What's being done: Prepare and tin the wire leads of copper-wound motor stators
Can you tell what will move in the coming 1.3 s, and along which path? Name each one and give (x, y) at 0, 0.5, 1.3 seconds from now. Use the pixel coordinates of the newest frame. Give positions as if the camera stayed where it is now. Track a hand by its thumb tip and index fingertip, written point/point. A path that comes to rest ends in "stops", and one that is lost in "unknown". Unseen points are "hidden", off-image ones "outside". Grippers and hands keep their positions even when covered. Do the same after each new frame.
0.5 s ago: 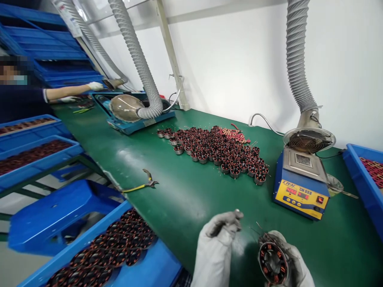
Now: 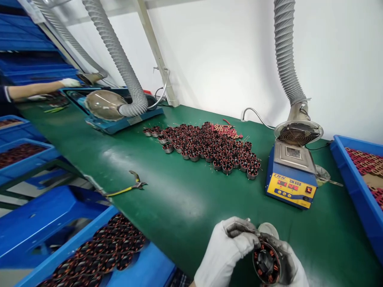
copper-wound motor stator: (267, 262) (304, 252) (308, 239)
left hand: (256, 237)/(253, 234) (226, 236)/(223, 230) (224, 243)/(227, 238)
right hand: (268, 248)/(265, 235) (303, 252)/(298, 238) (300, 250)/(303, 230)

